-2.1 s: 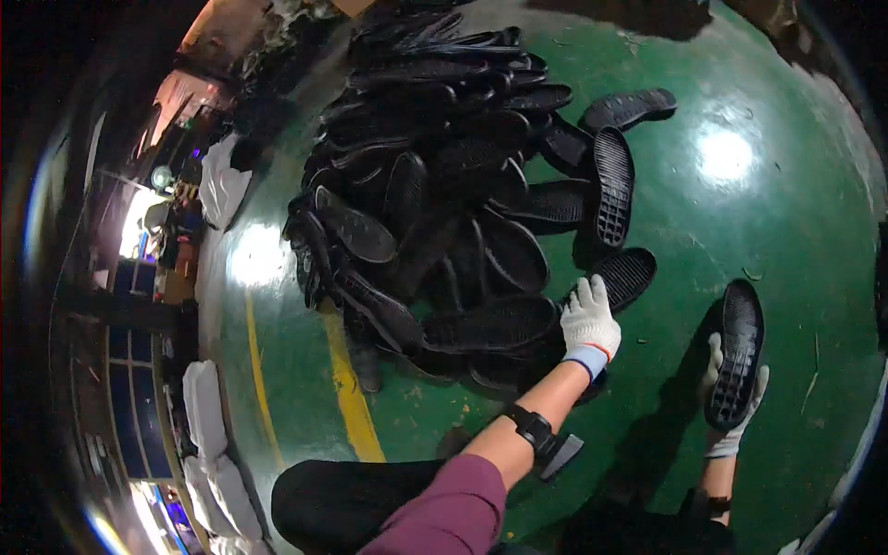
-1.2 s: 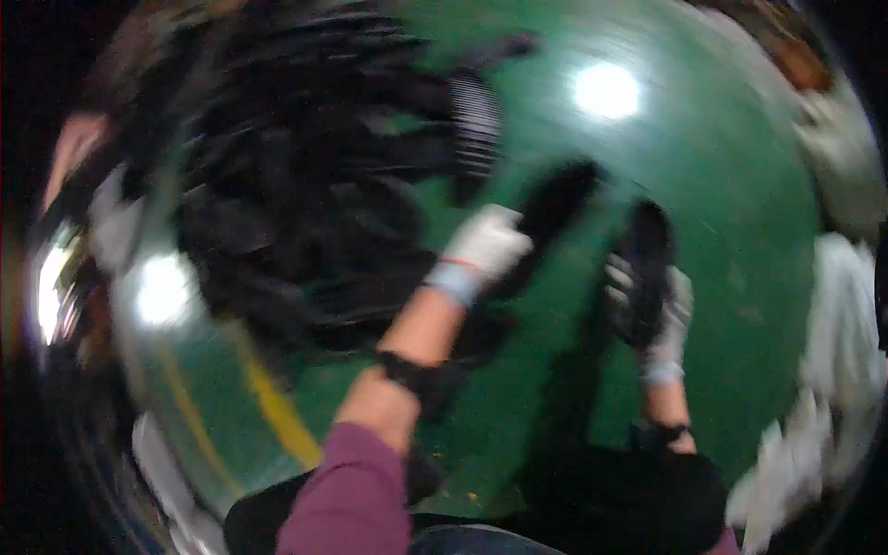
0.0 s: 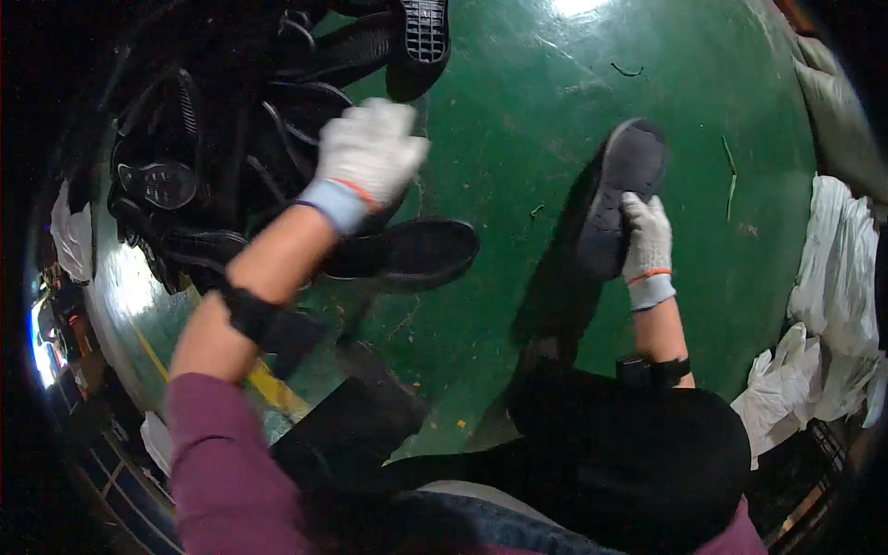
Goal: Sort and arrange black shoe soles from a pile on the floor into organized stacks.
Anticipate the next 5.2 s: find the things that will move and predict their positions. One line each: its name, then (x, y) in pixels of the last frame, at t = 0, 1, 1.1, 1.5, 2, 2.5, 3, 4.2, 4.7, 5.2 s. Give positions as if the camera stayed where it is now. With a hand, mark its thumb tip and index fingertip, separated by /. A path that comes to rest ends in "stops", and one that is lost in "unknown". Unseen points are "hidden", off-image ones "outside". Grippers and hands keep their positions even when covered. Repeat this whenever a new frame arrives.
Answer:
black shoe sole: (620, 194) (658, 192) stops
black shoe sole: hidden (586, 140) (591, 143) (620, 144) (561, 154) (551, 165) (607, 67) (698, 250) hidden hidden
black shoe sole: (157, 183) (157, 183) (157, 183) (157, 183) (166, 177) (160, 148) (509, 81) hidden hidden hidden
black shoe sole: (193, 110) (193, 110) (193, 110) (193, 110) (193, 110) (193, 110) (193, 110) (224, 110) (220, 123) (583, 122)
left hand: (430, 147)/(407, 131) (286, 44)/(282, 37) (177, 92)/(172, 84) (140, 214)/(138, 174) (151, 176)/(159, 147) (188, 159)/(142, 131) (455, 85)/(509, 82) (225, 139)/(214, 139) (242, 156)/(227, 153) (299, 163)/(301, 144)
right hand: (633, 196)/(634, 179) (621, 197)/(562, 152) (651, 201)/(567, 151) (678, 197)/(601, 143) (618, 185)/(553, 157) (595, 189)/(537, 171) (577, 126)/(633, 87) (699, 253)/(702, 242) (644, 165)/(664, 128) (630, 161)/(564, 114)

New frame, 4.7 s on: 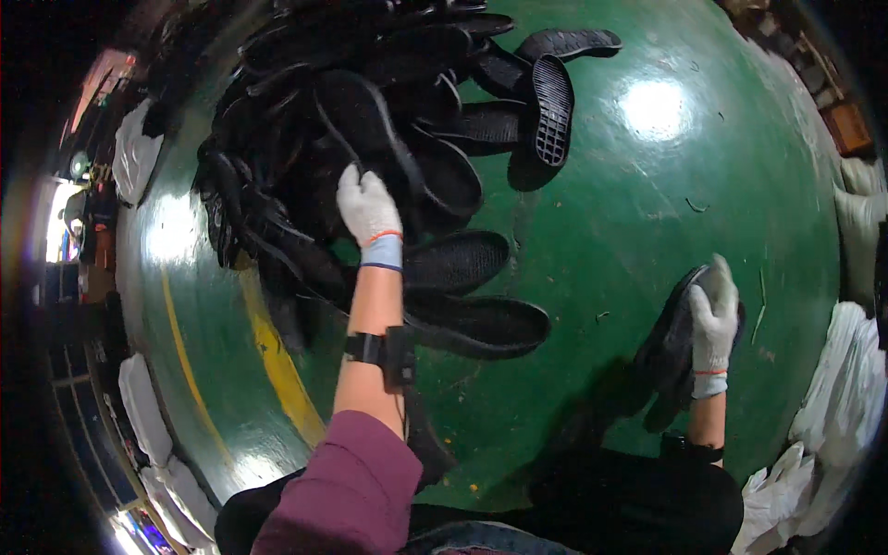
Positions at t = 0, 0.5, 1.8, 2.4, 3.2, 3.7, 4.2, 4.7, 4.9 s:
black shoe sole: (364, 135) (665, 252) (661, 240) (659, 294) (664, 313) stops
black shoe sole: (447, 264) (447, 264) (447, 264) (447, 264) (491, 261) (584, 248) (698, 284) (725, 294) (715, 291)
black shoe sole: hidden hidden (351, 285) (351, 285) (351, 285) (351, 285) (352, 292) (377, 298) (538, 229)
left hand: (373, 174)/(357, 165) (433, 207)/(440, 192) (613, 223)/(635, 229) (642, 283)/(634, 252) (486, 238)/(481, 229) (550, 250)/(547, 237) (336, 260)/(342, 255) (351, 272)/(374, 263) (515, 260)/(546, 225)
right hand: (698, 292)/(719, 263) (693, 288)/(652, 240) (611, 279)/(666, 241) (711, 333)/(730, 320) (724, 307)/(733, 285) (597, 307)/(602, 269) (740, 308)/(703, 271) (771, 307)/(713, 263) (755, 305)/(711, 270)

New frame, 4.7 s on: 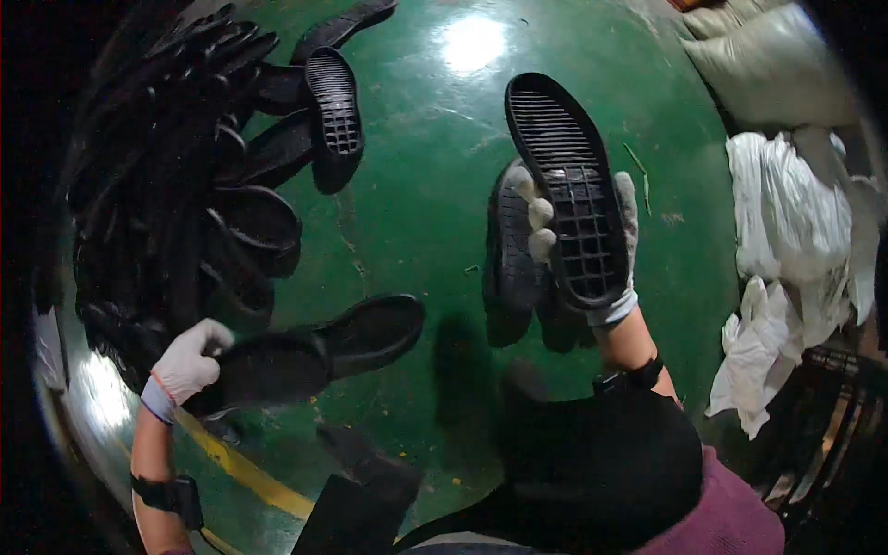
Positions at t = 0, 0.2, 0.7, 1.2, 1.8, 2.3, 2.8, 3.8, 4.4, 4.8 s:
black shoe sole: (566, 190) (555, 191) (472, 176) (559, 250) (579, 229) (588, 226) (585, 214) stops
black shoe sole: (257, 372) (346, 231) (430, 151) hidden hidden hidden hidden hidden hidden hidden
black shoe sole: (236, 264) (236, 264) (236, 264) (236, 264) (236, 264) (231, 247) (331, 217) (532, 125) (486, 156) (556, 313)
black shoe sole: hidden hidden hidden hidden hidden hidden hidden (288, 112) (433, 133) hidden
left hand: (221, 364)/(235, 343) (329, 277)/(350, 224) (430, 196)/(462, 193) (523, 250)/(511, 220) (374, 224)/(373, 193) (231, 273)/(213, 287) (351, 240)/(346, 247) (289, 140)/(287, 128) (478, 208)/(485, 212) (510, 316)/(516, 288)
right hand: (632, 176)/(535, 165) (611, 183)/(542, 173) (465, 211)/(505, 160) (574, 227)/(540, 220) (591, 225)/(599, 205) (595, 230)/(619, 190) (457, 229)/(455, 194) (573, 164)/(522, 133) (494, 226)/(523, 172) (553, 307)/(550, 259)

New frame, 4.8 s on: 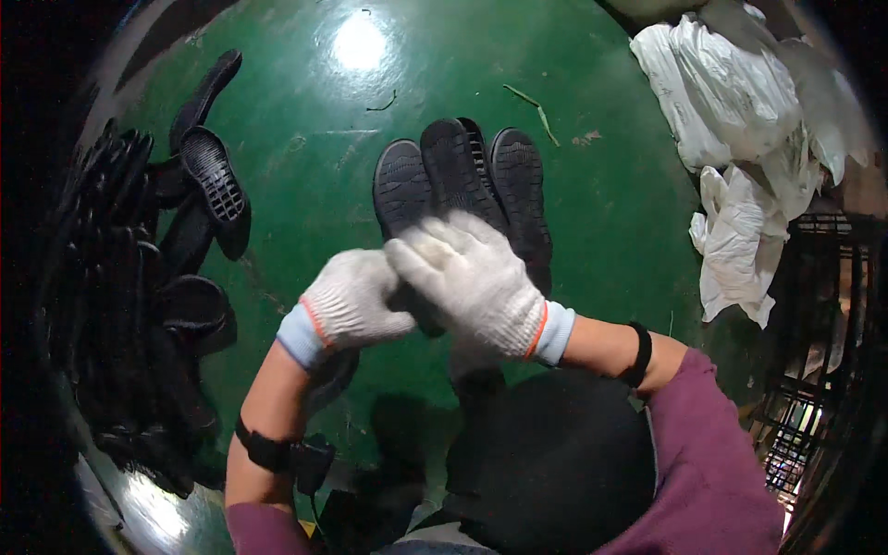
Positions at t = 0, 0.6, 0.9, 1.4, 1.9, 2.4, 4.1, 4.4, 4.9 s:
black shoe sole: (455, 178) (461, 197) (468, 195) (476, 189) (458, 189) stops
black shoe sole: (423, 298) (555, 175) (520, 182) stops
black shoe sole: (109, 300) (109, 300) (109, 300) (109, 300) (126, 295) (136, 288) (299, 186) (375, 260) (351, 238)
black shoe sole with grid pattern: (214, 175) (214, 175) (214, 175) (214, 175) (214, 175) (214, 175) (267, 177) hidden hidden
left hand: (406, 311)/(404, 281) (461, 211)/(421, 186) (469, 202)/(429, 178) (465, 192)/(440, 164) (124, 334)/(114, 348) (149, 325)/(136, 329) (336, 224)/(317, 198) (352, 237)/(372, 203) (334, 232)/(333, 198)
right hand: (438, 288)/(411, 245) (572, 184)/(560, 171) (539, 190)/(549, 173) (563, 181)/(569, 166) (457, 142)/(445, 118) (298, 253)/(284, 233) (372, 206)/(365, 173) (407, 246)/(378, 230) (424, 239)/(410, 199)

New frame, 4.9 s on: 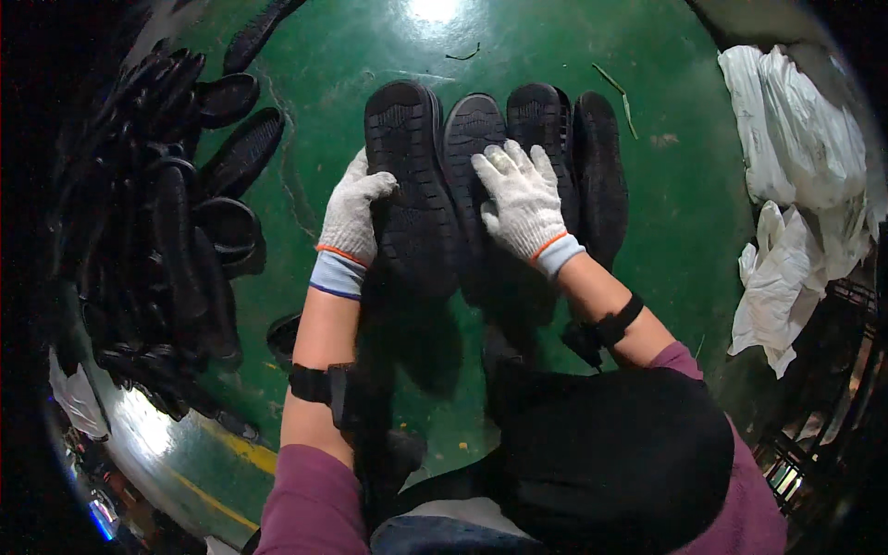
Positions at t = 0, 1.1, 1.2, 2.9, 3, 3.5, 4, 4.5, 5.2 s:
black shoe sole: (411, 187) (474, 167) (476, 167) (403, 210) stops
black shoe sole: (286, 337) (286, 337) (286, 337) (286, 337) (286, 337) (255, 357) (145, 346) (164, 347) (206, 349)
black shoe sole: hidden hidden hidden hidden hidden (222, 301) (220, 297) (218, 293) (208, 231)
left hand: (390, 177)/(393, 141) (485, 190)/(443, 150) (485, 192)/(442, 150) (343, 233)/(341, 195) (332, 264)/(326, 236) (277, 364)/(272, 351) (215, 359)/(210, 343) (215, 319)/(199, 310) (248, 329)/(209, 296)
right hand: (483, 202)/(477, 158) (616, 174)/(609, 160) (609, 175)/(603, 162) (564, 240)/(570, 207) (538, 234)/(539, 204) (295, 344)/(300, 326) (202, 338)/(208, 282) unknown

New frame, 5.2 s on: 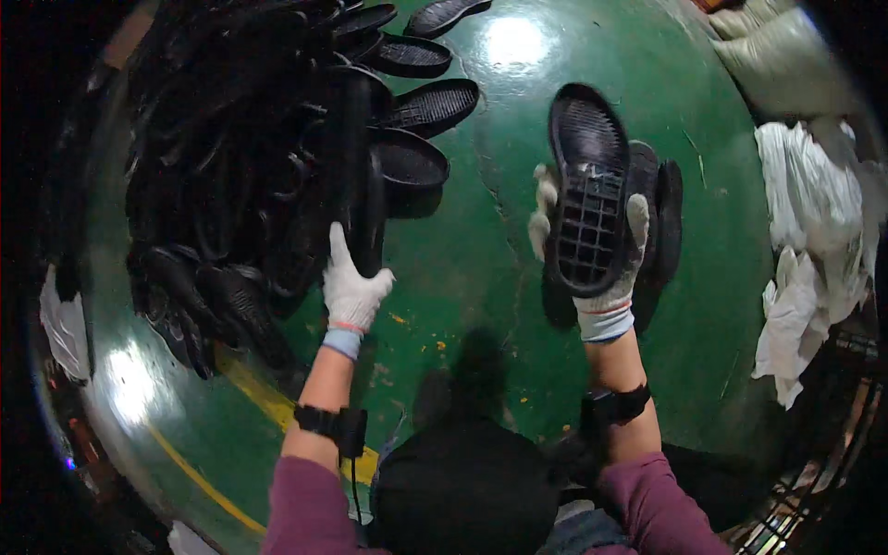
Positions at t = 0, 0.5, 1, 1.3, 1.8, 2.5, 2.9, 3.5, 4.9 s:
black shoe sole: (588, 190) (586, 162) (520, 190) (531, 155) (651, 227) (631, 243) stops
black shoe sole: (352, 166) (481, 205) hidden hidden hidden hidden hidden hidden hidden
black shoe sole: (347, 167) (347, 167) (347, 167) (347, 167) (347, 167) (342, 175) (407, 197) (485, 237) (529, 158)
black shoe sole: (407, 160) (407, 160) (407, 160) (407, 160) (407, 160) (407, 160) (397, 158) (384, 157) (497, 140)
left hand: (385, 272)/(344, 226) (481, 227)/(483, 209) (499, 221)/(504, 216) (495, 182)/(508, 169) (606, 200)/(591, 182) (377, 206)/(332, 202) (425, 233)/(408, 222) (358, 146)/(360, 128) (486, 197)/(501, 202)
right hand: (650, 199)/(569, 164) (551, 225)/(591, 176) (514, 247)/(541, 207) (565, 239)/(567, 211) (704, 242)/(716, 232) (672, 209)/(687, 190) (482, 226)/(489, 204) (522, 233)/(492, 226) (505, 193)/(551, 168)

